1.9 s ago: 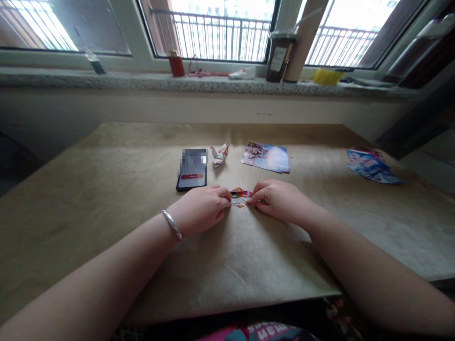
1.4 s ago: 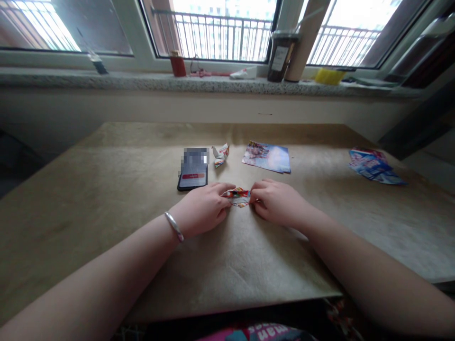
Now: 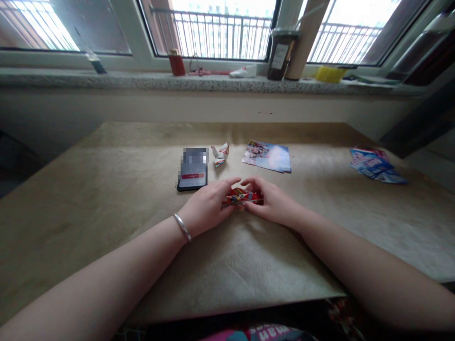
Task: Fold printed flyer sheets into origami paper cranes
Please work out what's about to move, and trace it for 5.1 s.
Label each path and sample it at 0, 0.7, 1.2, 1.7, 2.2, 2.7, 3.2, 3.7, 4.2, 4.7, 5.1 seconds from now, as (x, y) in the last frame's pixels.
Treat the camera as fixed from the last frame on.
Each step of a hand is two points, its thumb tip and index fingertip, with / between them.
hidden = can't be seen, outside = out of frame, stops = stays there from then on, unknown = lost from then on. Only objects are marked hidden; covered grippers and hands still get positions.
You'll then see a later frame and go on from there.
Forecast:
left hand: (233, 205)/(240, 181) (229, 200)/(238, 185) (237, 210)/(237, 205) (235, 203)/(238, 202) (232, 205)/(238, 202) stops
right hand: (245, 206)/(242, 189) (251, 199)/(248, 199) (248, 204)/(246, 205) (246, 206)/(241, 204) (243, 207)/(241, 205) (241, 207)/(241, 206) (243, 207)/(241, 206) (244, 204)/(243, 205) (246, 202)/(243, 204) (246, 202)/(244, 205) (245, 201)/(240, 203)

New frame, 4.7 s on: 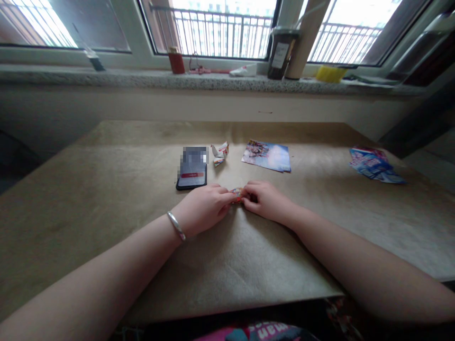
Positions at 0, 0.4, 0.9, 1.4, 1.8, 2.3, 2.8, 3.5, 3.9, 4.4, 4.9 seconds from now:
right hand: (245, 201)/(243, 204) (244, 200)/(240, 202) (245, 199)/(249, 201) (243, 198)/(248, 201) (243, 199)/(247, 200) (243, 198)/(247, 199) (247, 199)/(241, 202) (250, 199)/(249, 204) stops

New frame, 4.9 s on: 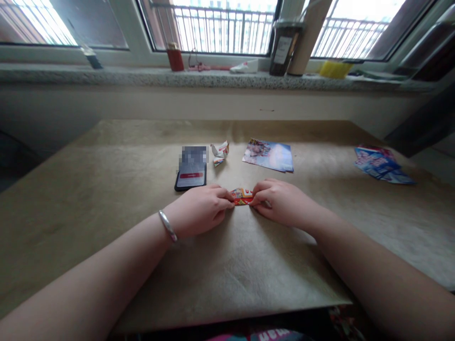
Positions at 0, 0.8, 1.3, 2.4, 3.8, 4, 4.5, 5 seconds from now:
left hand: (224, 208)/(235, 208) (230, 207)/(241, 199) (233, 207)/(240, 204) (238, 209)/(239, 204) (232, 203)/(237, 203) (233, 204)/(235, 205) (232, 206)/(233, 205) (230, 209)/(239, 204)
right hand: (255, 205)/(252, 209) (252, 198)/(247, 192) (254, 200)/(247, 200) (248, 204)/(243, 197) (244, 204)/(244, 205) (244, 204)/(245, 206) (246, 203)/(243, 203) (247, 199)/(245, 202)

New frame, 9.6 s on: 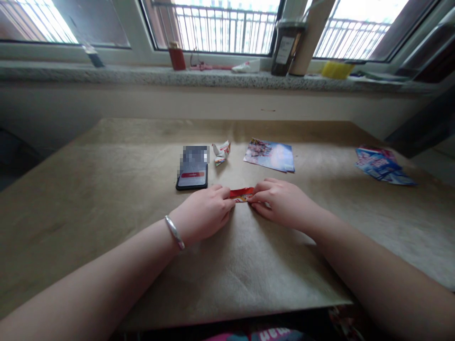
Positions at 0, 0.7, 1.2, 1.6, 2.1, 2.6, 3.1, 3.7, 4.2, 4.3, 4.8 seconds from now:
left hand: (231, 208)/(233, 208) (234, 207)/(235, 209) (235, 205)/(233, 207) (237, 202)/(237, 201) (234, 201)/(236, 202) (232, 198)/(237, 201) (232, 199)/(239, 194) (231, 200)/(238, 198) (232, 201)/(238, 198) (231, 201)/(238, 197) (231, 202)/(231, 203)
right hand: (254, 204)/(251, 205) (255, 204)/(254, 206) (251, 204)/(249, 200) (246, 199)/(245, 198) (247, 200)/(247, 202) (247, 196)/(246, 199) (246, 195)/(246, 196) (245, 194)/(245, 195) (247, 196)/(247, 195) (246, 196)/(248, 196) (244, 202)/(246, 200)

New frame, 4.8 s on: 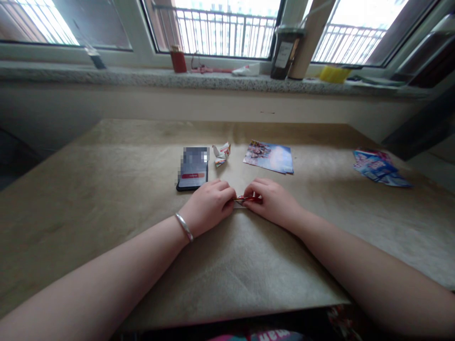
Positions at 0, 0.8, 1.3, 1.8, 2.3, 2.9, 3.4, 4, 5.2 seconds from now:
left hand: (232, 203)/(232, 203) (235, 203)/(228, 207) (234, 203)/(227, 206) (235, 203)/(228, 206) (235, 204)/(229, 207) (233, 198)/(234, 198) (240, 201)/(242, 204) (236, 205)/(235, 206) (238, 205)/(234, 208)
right hand: (245, 202)/(247, 200) (249, 202)/(250, 203) (253, 201)/(254, 204) (257, 202)/(257, 204) (259, 204)/(259, 205) (253, 200)/(249, 196) (251, 199)/(249, 201) (249, 200)/(247, 202) (248, 205)/(249, 208)

